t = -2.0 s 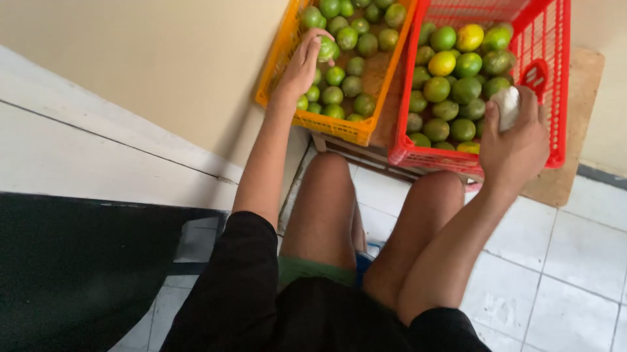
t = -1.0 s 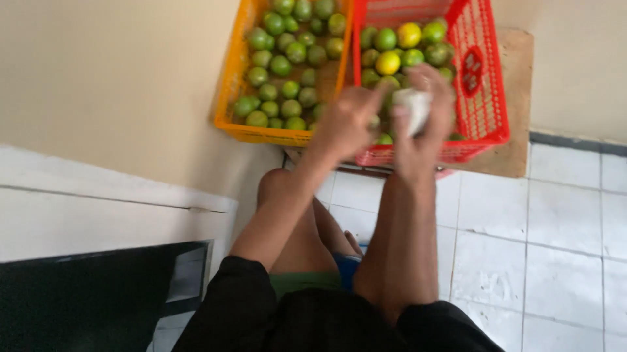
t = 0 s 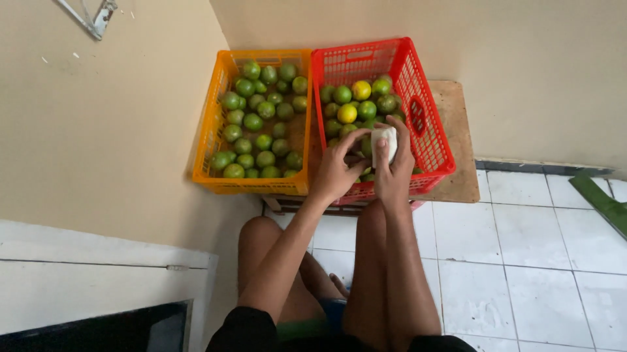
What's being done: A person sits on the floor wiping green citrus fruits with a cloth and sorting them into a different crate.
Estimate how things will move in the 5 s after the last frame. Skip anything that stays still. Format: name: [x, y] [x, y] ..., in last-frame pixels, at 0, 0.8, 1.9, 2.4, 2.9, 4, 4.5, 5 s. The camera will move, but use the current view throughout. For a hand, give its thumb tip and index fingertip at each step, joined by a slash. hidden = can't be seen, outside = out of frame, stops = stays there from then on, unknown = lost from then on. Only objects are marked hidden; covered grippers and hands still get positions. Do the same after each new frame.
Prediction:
white cloth with black lettering: [384, 144] [383, 147] [376, 168] [372, 164] [373, 168] [365, 169] [371, 178] [356, 180]
green citrus fruit: [366, 146] [365, 144] [355, 164] [350, 164] [348, 174] [344, 172] hidden hidden
left hand: [367, 163]/[370, 131] [365, 158]/[375, 124] [355, 178]/[356, 146] [354, 173]/[349, 145] [348, 184]/[342, 156] [351, 181]/[348, 150] [360, 189]/[356, 157] [342, 184]/[341, 156]
right hand: [384, 139]/[389, 118] [381, 145]/[380, 124] [374, 171]/[365, 135] [374, 166]/[359, 131] [376, 164]/[359, 132] [354, 177]/[353, 132] [355, 181]/[356, 145] [329, 183]/[338, 151]

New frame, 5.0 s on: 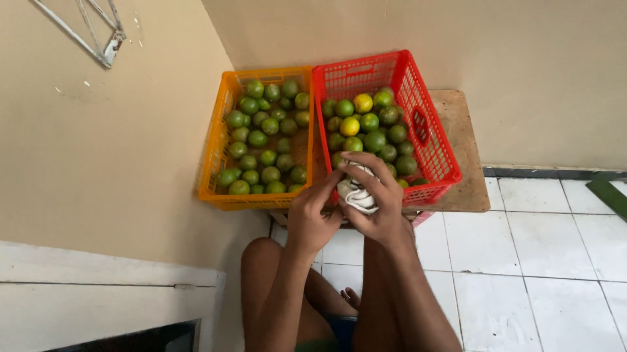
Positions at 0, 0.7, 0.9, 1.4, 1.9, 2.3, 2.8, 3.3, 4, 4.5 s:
white cloth with black lettering: [359, 191] [382, 185] [376, 188] [378, 191] [381, 168] [387, 155] [386, 159] [363, 165] [377, 161] [368, 167]
green citrus fruit: hidden [354, 190] [354, 195] [356, 191] [339, 176] [354, 181] [352, 179] [337, 176] [354, 173] [339, 166]
left hand: [346, 195]/[343, 168] [356, 204]/[348, 173] [360, 203]/[357, 175] [361, 204]/[355, 174] [346, 190]/[330, 158] [361, 194]/[350, 163] [357, 190]/[346, 161] [346, 185]/[330, 158] [359, 186]/[350, 156] [337, 175]/[337, 151]
right hand: [332, 196]/[339, 163] [393, 185]/[361, 149] [389, 196]/[355, 150] [390, 199]/[355, 156] [369, 161]/[380, 146] [376, 162]/[401, 128] [355, 169]/[397, 135] [353, 180]/[379, 138] [371, 166]/[377, 159] [377, 171]/[369, 156]

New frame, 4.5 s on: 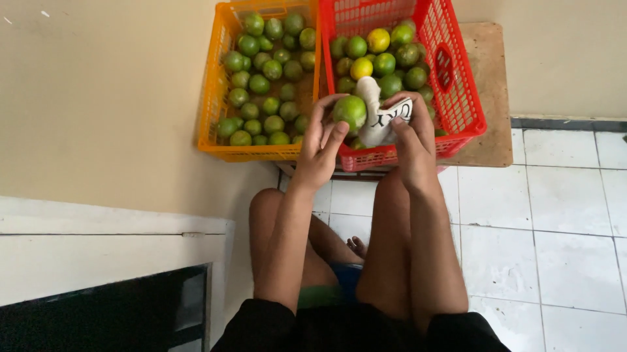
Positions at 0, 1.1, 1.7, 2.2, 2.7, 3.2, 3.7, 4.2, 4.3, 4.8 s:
white cloth with black lettering: [382, 115] [405, 102] [404, 104] [415, 106] [402, 119] [408, 115] [400, 102] [401, 104] [396, 107] [396, 106]
green citrus fruit: [349, 113] [363, 114] [370, 117] [357, 120] [363, 120] [356, 118] [372, 112] [376, 117] [373, 117] [367, 114]
left hand: [346, 124]/[347, 96] [381, 137]/[356, 91] [376, 137]/[361, 93] [367, 135]/[354, 96] [371, 137]/[355, 97] [366, 132]/[351, 93] [384, 128]/[367, 89] [387, 137]/[372, 100] [385, 134]/[367, 102] [373, 133]/[358, 106]
right hand: [392, 120]/[384, 102] [395, 116]/[429, 79] [396, 112]/[432, 70] [406, 98]/[407, 85] [389, 110]/[390, 95] [395, 108]/[398, 91] [400, 107]/[409, 81] [405, 110]/[388, 88] [400, 108]/[390, 87] [391, 115]/[387, 85]

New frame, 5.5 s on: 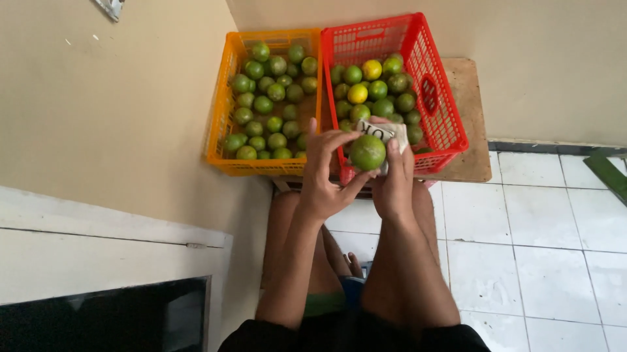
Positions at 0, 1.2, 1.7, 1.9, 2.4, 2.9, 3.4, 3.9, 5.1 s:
white cloth with black lettering: [386, 137] [378, 144] [387, 135] [385, 137] [372, 149] [374, 147] [375, 147] [375, 153] [377, 146]
green citrus fruit: [367, 153] [354, 145] [364, 147] [360, 141] [352, 149] [356, 160] [354, 156] [352, 157] [361, 155]
left hand: [379, 168]/[360, 137] [359, 159]/[356, 137] [368, 163]/[361, 138] [364, 158]/[350, 140] [359, 161]/[358, 137] [358, 172]/[359, 147] [359, 171]/[353, 145] [358, 169]/[350, 143] [368, 170]/[357, 143]
right hand: [388, 143]/[379, 122] [367, 152]/[367, 125] [380, 149]/[376, 122] [381, 148]/[378, 120] [356, 157]/[356, 133] [365, 150]/[361, 128] [376, 151]/[359, 130] [365, 160]/[361, 135] [384, 141]/[369, 132]

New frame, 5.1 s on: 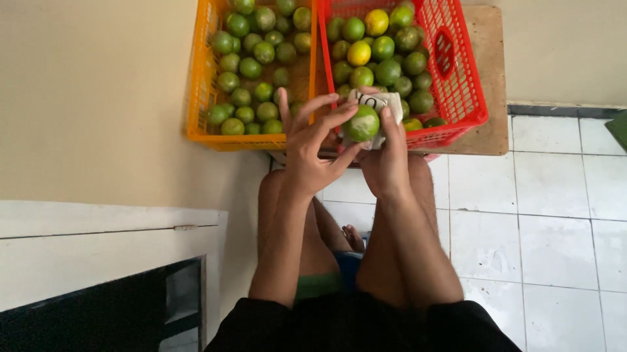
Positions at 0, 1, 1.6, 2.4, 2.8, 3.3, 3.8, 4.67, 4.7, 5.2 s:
white cloth with black lettering: [379, 111] [454, 103] [397, 73] [400, 67] [389, 72] [388, 72] [391, 72] [387, 79] stops
green citrus fruit: [361, 123] [365, 101] [353, 100] stops
green citrus fruit: [266, 112] [266, 112] [266, 112] [266, 112] [266, 112] [261, 111] [257, 104] [243, 99] stops
left hand: [369, 140]/[356, 108] [355, 111]/[361, 87] [353, 86]/[361, 78] [339, 72]/[342, 61] [275, 108]/[250, 82] [276, 111]/[259, 103] [271, 108]/[257, 89] [260, 104]/[256, 80] stops
right hand: [388, 106]/[370, 95] [448, 100]/[452, 77] [394, 81]/[400, 70] [394, 74]/[400, 55] [373, 92]/[394, 55] [376, 90]/[390, 58] [382, 88]/[391, 59] [379, 92]/[388, 63] [379, 92]/[387, 64] [387, 91]/[386, 61]

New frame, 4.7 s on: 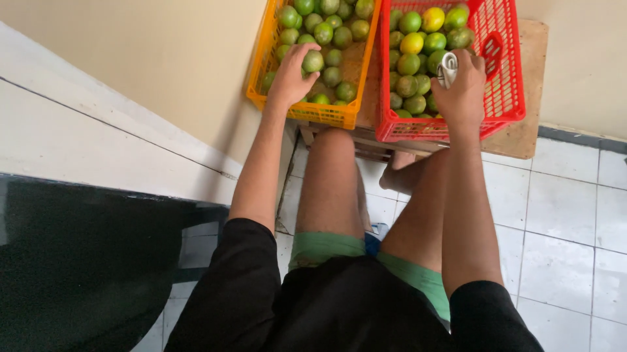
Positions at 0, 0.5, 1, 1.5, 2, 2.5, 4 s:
white cloth with black lettering: [448, 69] [449, 69] [447, 67] [442, 71] [441, 71] [416, 97] [463, 106]
green citrus fruit: [312, 62] [315, 62] [317, 58] [320, 56] [319, 55] hidden [447, 86]
left hand: [316, 76]/[318, 51] [317, 79]/[316, 53] [316, 79]/[316, 52] [322, 72]/[323, 51] [323, 76]/[322, 53] [412, 118]/[408, 85] [434, 123]/[414, 89]
right hand: [436, 82]/[452, 55] [446, 81]/[452, 51] [441, 82]/[456, 42] [437, 85]/[448, 45] [435, 83]/[446, 44] [385, 109]/[408, 73] [445, 109]/[452, 83]

